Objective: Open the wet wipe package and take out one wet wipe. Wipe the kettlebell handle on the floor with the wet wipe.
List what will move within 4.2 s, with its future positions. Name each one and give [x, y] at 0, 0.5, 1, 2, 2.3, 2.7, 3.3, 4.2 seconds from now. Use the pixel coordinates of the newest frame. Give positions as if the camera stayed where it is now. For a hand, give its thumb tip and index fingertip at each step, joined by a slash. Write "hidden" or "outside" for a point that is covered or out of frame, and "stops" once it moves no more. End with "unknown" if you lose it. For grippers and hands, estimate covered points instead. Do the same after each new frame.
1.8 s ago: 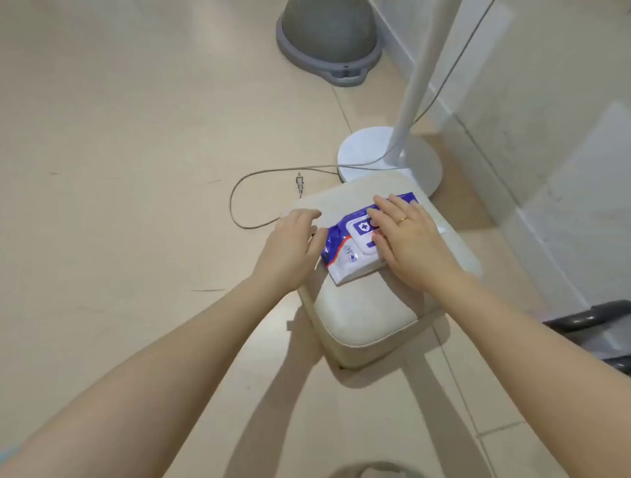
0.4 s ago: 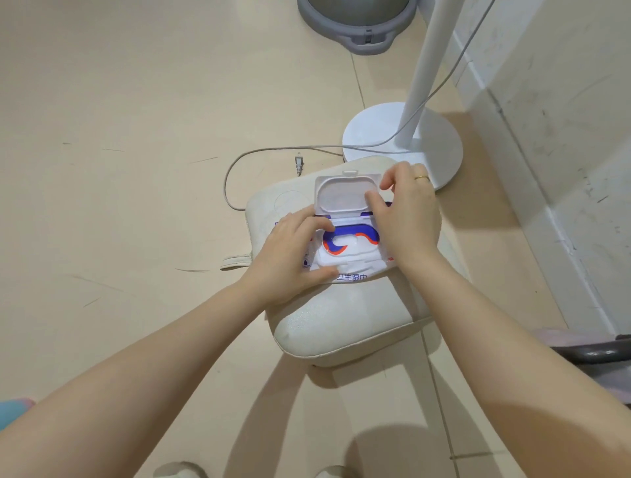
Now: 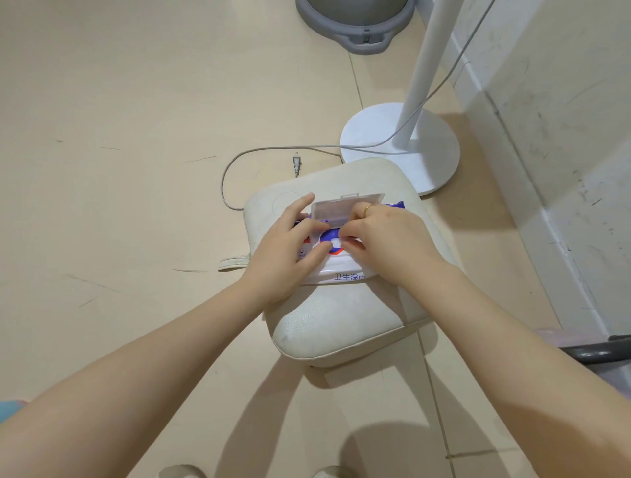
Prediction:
large blue and white wet wipe pack: [345, 248] [345, 248] [346, 249] [347, 248] [350, 248] [351, 244] [339, 237] [339, 237]
white wet wipe: hidden hidden [341, 242] [339, 242] [376, 214] [399, 246] [437, 319] outside
left hand: [331, 245]/[329, 231] [334, 248]/[330, 217] [334, 246]/[329, 213] [333, 244]/[333, 239] [329, 243]/[338, 242] [335, 242]/[343, 207] [443, 318]/[458, 279] [602, 395]/[593, 395]
right hand: [349, 239]/[351, 244] [355, 235]/[358, 243] [353, 238]/[350, 234] [347, 231]/[349, 238] [389, 182]/[387, 190] [394, 210]/[384, 210] [447, 309]/[437, 306] outside/[627, 377]

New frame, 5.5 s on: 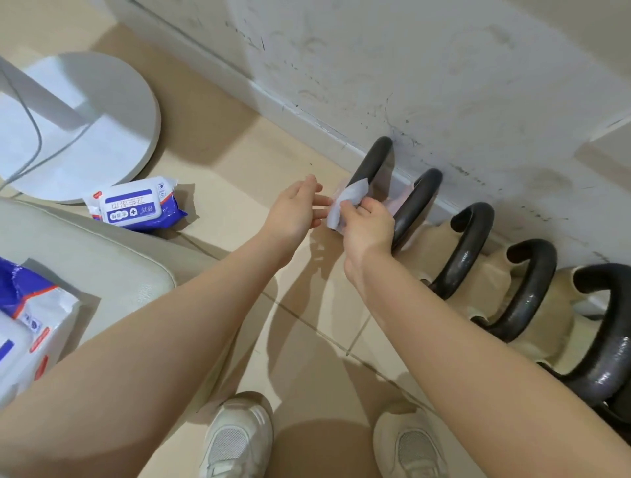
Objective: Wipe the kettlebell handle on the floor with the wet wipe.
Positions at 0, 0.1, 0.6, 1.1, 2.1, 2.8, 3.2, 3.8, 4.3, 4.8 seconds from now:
white wet wipe: [347, 201] [348, 199] [346, 186] [353, 183] [349, 195] [354, 172] [358, 169] [360, 177] [366, 150] [368, 154]
pink kettlebell with black handle: [369, 175] [369, 175] [369, 175] [369, 175] [369, 175] [369, 175] [369, 175] [359, 188] [355, 188] [353, 198]
left hand: [309, 175]/[324, 186] [304, 171]/[319, 185] [296, 177]/[318, 193] [291, 178]/[311, 189] [302, 186]/[313, 200] [329, 209]/[331, 191] [341, 217]/[343, 208] [340, 216]/[341, 207] [357, 203]/[349, 206] [353, 229]/[341, 229]
right hand: [343, 203]/[344, 200] [337, 197]/[337, 201] [351, 174]/[348, 185] [324, 209]/[323, 193] [338, 196]/[351, 157] [356, 166]/[359, 170] [364, 144]/[350, 173] [361, 169]/[376, 159] [360, 153]/[357, 153] [359, 159]/[361, 179]

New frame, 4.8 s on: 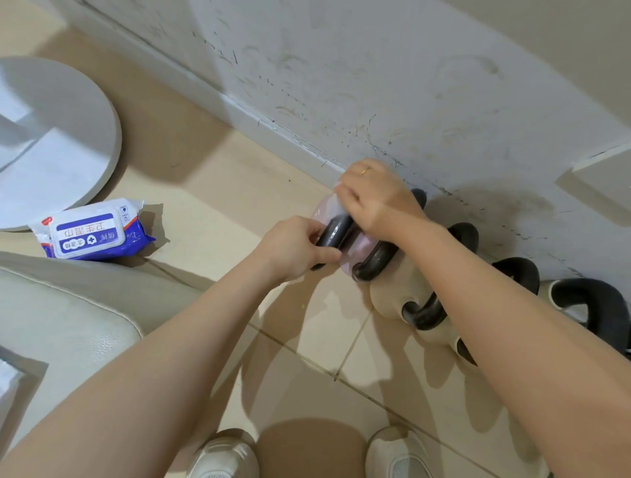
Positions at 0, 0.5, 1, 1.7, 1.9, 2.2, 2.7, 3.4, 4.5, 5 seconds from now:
white wet wipe: [351, 174] [353, 179] [349, 182] [324, 229] [317, 240] [319, 227] [328, 204] [462, 214] [377, 231] [383, 216]
pink kettlebell with black handle: [337, 222] [335, 222] [339, 210] [343, 206] stops
pink kettlebell with black handle: [383, 239] [383, 239] [383, 239] [383, 239] [383, 239] [383, 239] [383, 239] [383, 239] [410, 260] [401, 257]
left hand: [339, 254]/[326, 253] [335, 260]/[324, 261] [342, 231]/[331, 238] [286, 199]/[307, 216] [275, 204]/[300, 221] [262, 205]/[292, 224] [265, 205]/[293, 219] [353, 235]/[370, 225] [351, 234]/[372, 251] [345, 226]/[361, 233]
right hand: [343, 181]/[345, 200] [356, 175]/[345, 181] [350, 178]/[340, 185] [313, 232]/[327, 223] [314, 246]/[320, 233] [315, 234]/[350, 194] [312, 231]/[320, 226] [481, 203]/[451, 206] [371, 228]/[369, 236] [386, 199]/[378, 216]

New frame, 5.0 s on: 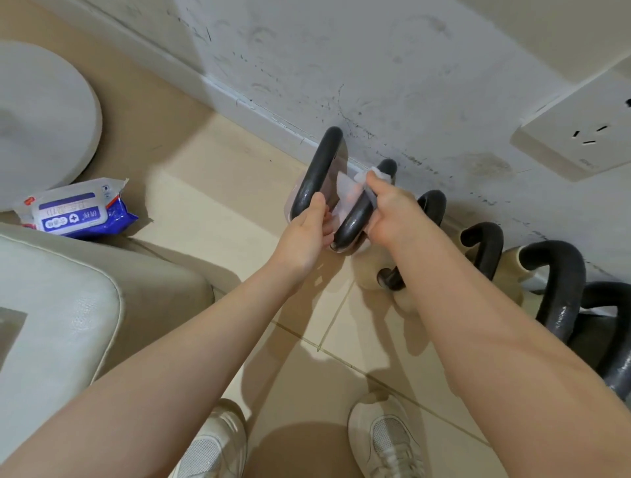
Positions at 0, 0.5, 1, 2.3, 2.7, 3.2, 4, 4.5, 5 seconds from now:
white wet wipe: [358, 187] [340, 241] [345, 215] [363, 204] [366, 203] [359, 185] [357, 187] [365, 216] [344, 231]
pink kettlebell with black handle: [360, 207] [362, 205] [370, 196] [362, 209] [348, 229] [345, 222] [353, 207] [362, 204] [362, 204]
left hand: [317, 193]/[335, 202] [304, 185]/[332, 207] [312, 192]/[336, 222] [363, 237]/[343, 237] [347, 261]/[331, 261] [339, 264]/[331, 255] [349, 246]/[331, 248] [341, 237]/[351, 230] [319, 205]/[343, 218]
right hand: [359, 170]/[354, 188] [326, 247]/[364, 217] [337, 241]/[339, 232] [385, 202]/[350, 180] [379, 203]/[359, 192] [373, 190]/[356, 169] [392, 165]/[361, 183] [386, 202]/[350, 204] [335, 230]/[349, 215]

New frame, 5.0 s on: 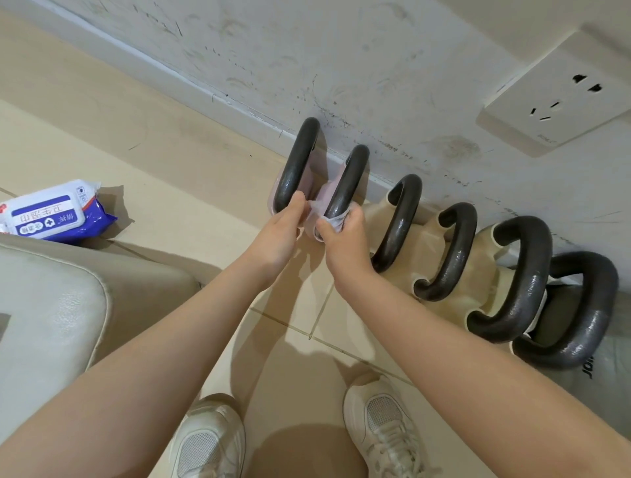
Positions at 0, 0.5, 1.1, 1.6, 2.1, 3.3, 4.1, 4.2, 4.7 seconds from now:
white wet wipe: [326, 219] [304, 259] [430, 249] [394, 226] [385, 234] [367, 267] [368, 258] [377, 255] [383, 234]
left hand: [300, 194]/[325, 206] [283, 186]/[309, 202] [386, 231]/[389, 233] [379, 218]/[396, 233] [383, 187]/[390, 218] [410, 219]/[396, 225] [409, 218]/[394, 227] [406, 218]/[399, 227] [368, 176]/[377, 201]
right hand: [318, 218]/[331, 203] [325, 261]/[317, 266] [461, 242]/[441, 230] [412, 216]/[414, 212] [389, 218]/[380, 222] [354, 260]/[364, 251] [361, 250]/[373, 246] [367, 247]/[379, 235] [393, 201]/[403, 169]

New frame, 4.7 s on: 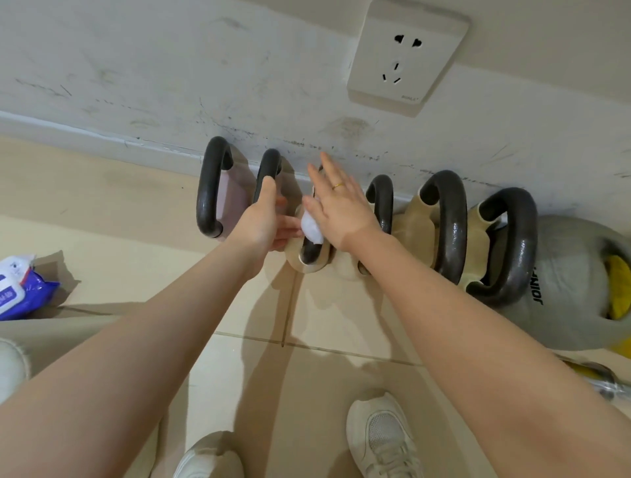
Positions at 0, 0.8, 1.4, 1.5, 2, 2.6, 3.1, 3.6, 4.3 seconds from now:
white wet wipe: [312, 226] [315, 214] [311, 219] [311, 210] [311, 189] [322, 182] [316, 220] [311, 265] [406, 235]
cream kettlebell with black handle: [314, 222] [315, 224] [316, 228] [317, 228] [311, 230] [315, 218] [315, 218] [317, 208] [317, 208]
left hand: [270, 176]/[296, 197] [291, 217]/[311, 221] [324, 235]/[318, 246] [323, 235]/[320, 243] [316, 242]/[316, 249] [320, 230]/[327, 234] [279, 207]/[300, 219] [256, 200]/[294, 221] [386, 231]/[390, 227]
right hand: [308, 193]/[312, 161] [310, 194]/[310, 196] [306, 198]/[310, 211] [307, 187]/[317, 206] [315, 165]/[312, 159] [325, 182]/[300, 206] [316, 211]/[308, 230] [299, 264]/[306, 260] [391, 231]/[391, 228]

